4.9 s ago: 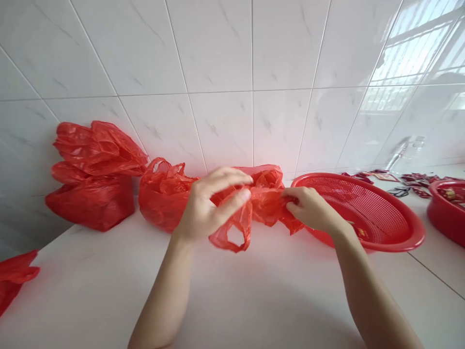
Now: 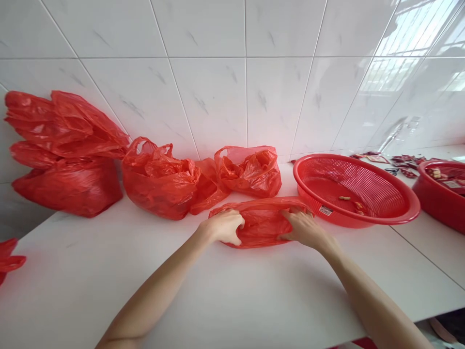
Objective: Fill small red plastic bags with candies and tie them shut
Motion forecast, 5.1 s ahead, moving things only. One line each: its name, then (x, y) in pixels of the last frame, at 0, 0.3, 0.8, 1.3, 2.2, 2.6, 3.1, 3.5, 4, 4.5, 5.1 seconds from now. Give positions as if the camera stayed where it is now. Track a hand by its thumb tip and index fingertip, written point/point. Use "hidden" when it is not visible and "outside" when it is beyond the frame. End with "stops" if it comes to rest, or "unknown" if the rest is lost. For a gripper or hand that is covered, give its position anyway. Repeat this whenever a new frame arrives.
red plastic bag: (262, 222) (265, 221) (262, 222) (271, 222) (259, 223) stops
left hand: (235, 238)/(234, 238) (245, 226)/(248, 232) (242, 238)/(244, 233) (261, 238)/(270, 234) (297, 307)/(301, 309) (298, 304)/(301, 306) stops
right hand: (281, 233)/(282, 221) (279, 227)/(286, 226) (283, 219)/(289, 223) (319, 200)/(318, 201) (360, 235)/(348, 216) unknown

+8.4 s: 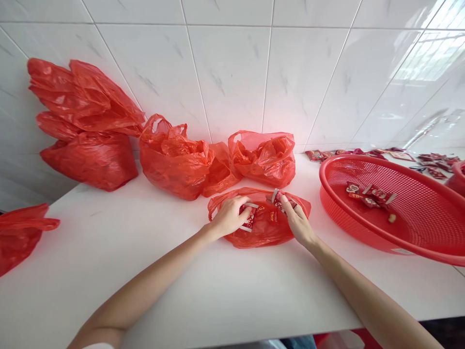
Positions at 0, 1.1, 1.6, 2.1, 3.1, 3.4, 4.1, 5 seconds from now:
dark red candy packet with white edges: (248, 218) (249, 219) (254, 220) (249, 229) stops
dark red candy packet with white edges: (282, 202) (263, 214) (267, 216) (268, 212) (269, 212) (272, 217) stops
left hand: (251, 206)/(255, 207) (253, 210)/(263, 205) (258, 214)/(262, 209) (259, 211)/(256, 211) (255, 214)/(261, 213) (271, 213)/(271, 215) (272, 208)/(268, 218) (272, 207)/(267, 220)
right hand: (280, 194)/(266, 199) (275, 219)/(266, 207) (279, 213)/(272, 205) (274, 205)/(272, 205) (273, 205)/(273, 207) (271, 207)/(273, 206) (279, 208)/(281, 219) (280, 208)/(277, 218)

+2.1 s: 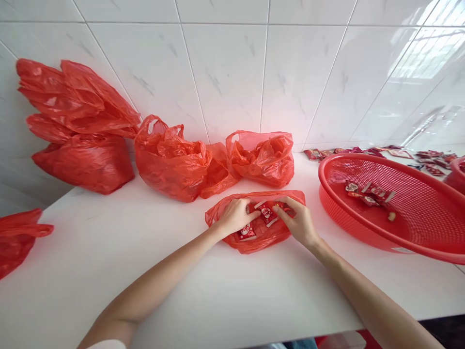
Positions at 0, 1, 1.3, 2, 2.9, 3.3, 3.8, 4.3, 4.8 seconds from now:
red plastic bag: (257, 227) (257, 228) (257, 228) (257, 228) (257, 228) (257, 228) (258, 223) (272, 197) (272, 197)
dark red candy packet with white edges: (246, 231) (246, 231) (246, 231) (246, 231) (246, 231) (246, 231) (251, 220) (256, 208) (257, 201)
dark red candy packet with white edges: (267, 213) (269, 213) (274, 199) stops
left hand: (258, 211)/(256, 211) (255, 215)/(261, 214) (271, 214)/(271, 215) (272, 209)/(268, 219) (272, 208)/(267, 222) (270, 210)/(266, 222) (248, 230)/(240, 240) (266, 206)/(268, 213) (275, 212)/(273, 220)
right hand: (274, 205)/(271, 206) (273, 206)/(272, 208) (271, 208)/(272, 207) (279, 209)/(281, 220) (279, 209)/(276, 219) (280, 208)/(277, 219) (279, 206)/(280, 218) (277, 210)/(280, 219) (277, 219)/(272, 222)

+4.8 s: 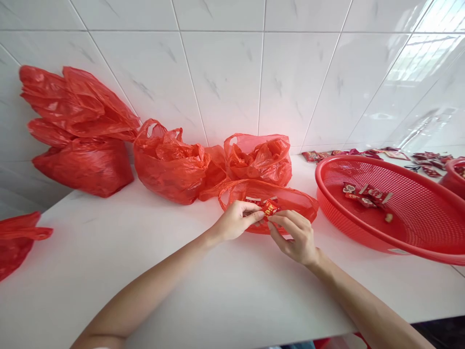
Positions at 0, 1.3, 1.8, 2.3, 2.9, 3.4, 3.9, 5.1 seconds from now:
small red candy with yellow lettering: (269, 209) (274, 208) (273, 210) (274, 209) (273, 209) (284, 201) (268, 217) (270, 217)
left hand: (271, 214)/(270, 222) (274, 220)/(272, 229) (271, 221)/(269, 230) (274, 219)/(273, 227) (269, 218)/(261, 234) (259, 204)/(256, 217) (246, 221)/(248, 226) (261, 218)/(255, 230)
right hand: (273, 221)/(268, 224) (273, 211)/(276, 219) (273, 211)/(275, 221) (273, 211)/(277, 219) (273, 214)/(276, 219) (280, 202)/(285, 210) (274, 215)/(274, 215) (276, 208)/(273, 211)

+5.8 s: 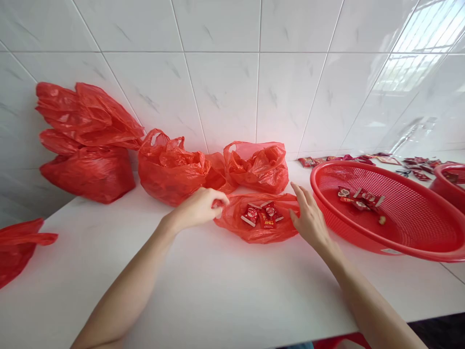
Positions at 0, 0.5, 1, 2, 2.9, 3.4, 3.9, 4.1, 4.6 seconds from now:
red plastic bag: (259, 218) (244, 216) (261, 213) (267, 216) (277, 213) (274, 208) (269, 226) (267, 225) (260, 223)
dark red candy packet with white edges: (251, 215) (229, 220) (244, 226) hidden hidden hidden hidden hidden hidden
dark red candy packet with white edges: (272, 211) (249, 221) (264, 222) hidden hidden hidden hidden hidden hidden
small red candy with yellow lettering: (267, 223) (245, 226) (258, 228) hidden hidden hidden hidden hidden hidden
left hand: (221, 211)/(229, 210) (205, 167)/(202, 164) (240, 197)/(242, 185) (285, 175)/(281, 188) (235, 164)/(230, 148) (249, 167)/(253, 180) (285, 193)/(292, 194) (279, 193)/(280, 173) (270, 193)/(271, 178)
right hand: (294, 208)/(291, 182) (294, 192)/(293, 183) (293, 175)/(294, 163) (289, 197)/(301, 157) (313, 171)/(311, 178) (310, 171)/(309, 180) (275, 196)/(283, 209) (273, 206)/(276, 207) (280, 206)/(266, 188)

